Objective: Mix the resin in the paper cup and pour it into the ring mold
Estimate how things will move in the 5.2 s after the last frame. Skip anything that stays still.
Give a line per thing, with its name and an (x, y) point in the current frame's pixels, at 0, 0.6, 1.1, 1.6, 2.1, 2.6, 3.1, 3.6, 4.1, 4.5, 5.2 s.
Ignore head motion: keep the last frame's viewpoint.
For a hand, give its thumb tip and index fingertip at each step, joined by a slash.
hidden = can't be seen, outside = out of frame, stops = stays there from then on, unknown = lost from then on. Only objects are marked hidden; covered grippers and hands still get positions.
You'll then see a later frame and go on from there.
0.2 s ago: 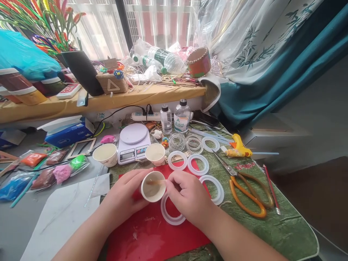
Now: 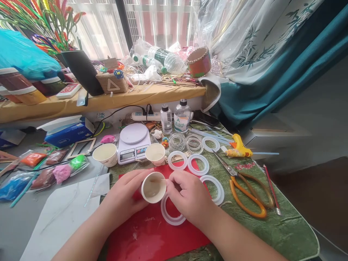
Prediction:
wooden stirring stick: (158, 182) (157, 182) (157, 183) (162, 176) (157, 181) (159, 187) (161, 178) (163, 175) (160, 179) (161, 182) (157, 190)
right hand: (167, 185)/(175, 195) (166, 184)/(175, 195) (167, 178)/(172, 189) (172, 177)/(177, 190) (170, 175)/(174, 187) (166, 184)/(176, 193) (172, 173)/(177, 185) (178, 171)/(181, 184) (170, 180)/(176, 191) (170, 183)/(176, 192) (167, 188)/(174, 196)

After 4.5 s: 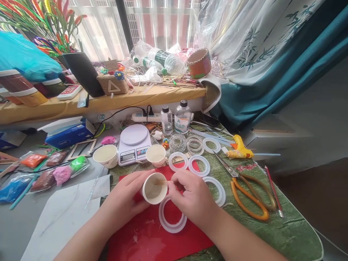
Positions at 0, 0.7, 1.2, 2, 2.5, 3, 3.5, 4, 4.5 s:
wooden stirring stick: (162, 183) (157, 192) (160, 183) (159, 190) (159, 185) (160, 181) (161, 188) (161, 182) (159, 186)

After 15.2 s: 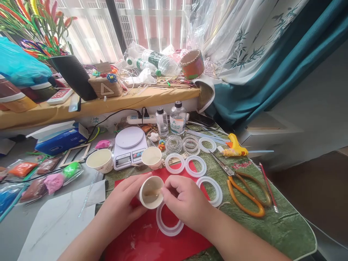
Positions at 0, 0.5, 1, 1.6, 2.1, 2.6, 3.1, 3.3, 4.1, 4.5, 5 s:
wooden stirring stick: (154, 192) (156, 185) (156, 185) (157, 184) (158, 182) (156, 185) (158, 184) (158, 192) (158, 181) stops
right hand: (164, 188)/(171, 197) (165, 186)/(172, 196) (165, 186)/(171, 195) (168, 179)/(173, 189) (167, 185)/(175, 195) (167, 178)/(171, 187) (166, 186)/(175, 196) (163, 189)/(169, 197) (171, 176)/(175, 186) (168, 182)/(175, 192) (168, 175)/(172, 185)

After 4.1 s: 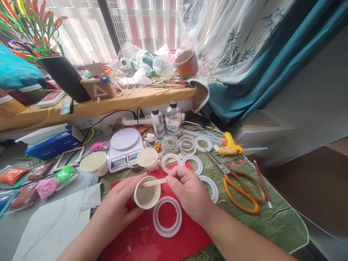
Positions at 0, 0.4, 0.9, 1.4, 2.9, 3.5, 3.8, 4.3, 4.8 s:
right hand: (167, 177)/(171, 186) (164, 183)/(171, 193) (164, 176)/(169, 185) (166, 173)/(170, 185) (165, 180)/(171, 190) (169, 174)/(173, 184) (163, 189)/(172, 199) (165, 182)/(171, 193) (166, 181)/(171, 192)

